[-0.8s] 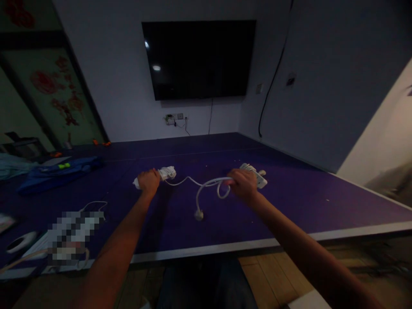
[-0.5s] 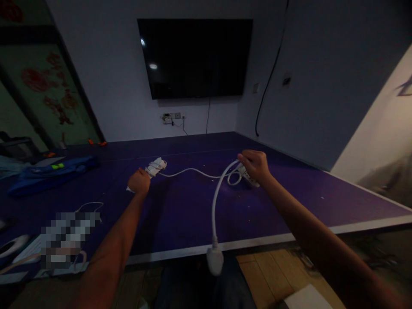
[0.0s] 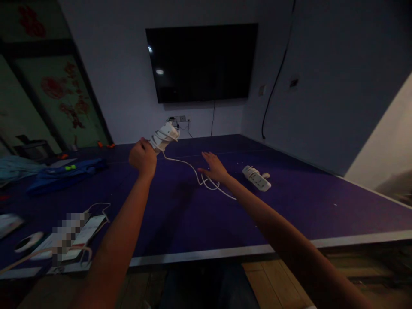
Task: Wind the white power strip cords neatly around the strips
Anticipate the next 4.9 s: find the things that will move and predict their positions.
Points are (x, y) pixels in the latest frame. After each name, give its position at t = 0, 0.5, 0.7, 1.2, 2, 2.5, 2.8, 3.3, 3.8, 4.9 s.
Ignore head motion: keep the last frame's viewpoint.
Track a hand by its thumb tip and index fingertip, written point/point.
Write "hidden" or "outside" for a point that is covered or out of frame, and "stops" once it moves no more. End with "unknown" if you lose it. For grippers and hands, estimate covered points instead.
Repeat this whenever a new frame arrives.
white power strip with cord: (158, 142) (169, 149) (171, 175) (177, 172) (160, 187) (177, 210) (150, 168) (185, 199) (187, 197) (190, 194)
left hand: (141, 140)/(146, 143) (154, 142)/(155, 150) (171, 166)/(167, 171) (166, 168)/(171, 173) (163, 179)/(162, 184) (181, 194)/(182, 203) (144, 166)/(154, 166) (184, 187)/(182, 192) unknown
right hand: (199, 169)/(200, 155) (172, 194)/(172, 196) (194, 182)/(193, 182) (188, 198)/(190, 199) (216, 172)/(217, 178) (231, 149)/(233, 154) (224, 165)/(225, 177) (201, 148)/(196, 163) (190, 204)/(184, 209) (189, 213)/(187, 214)

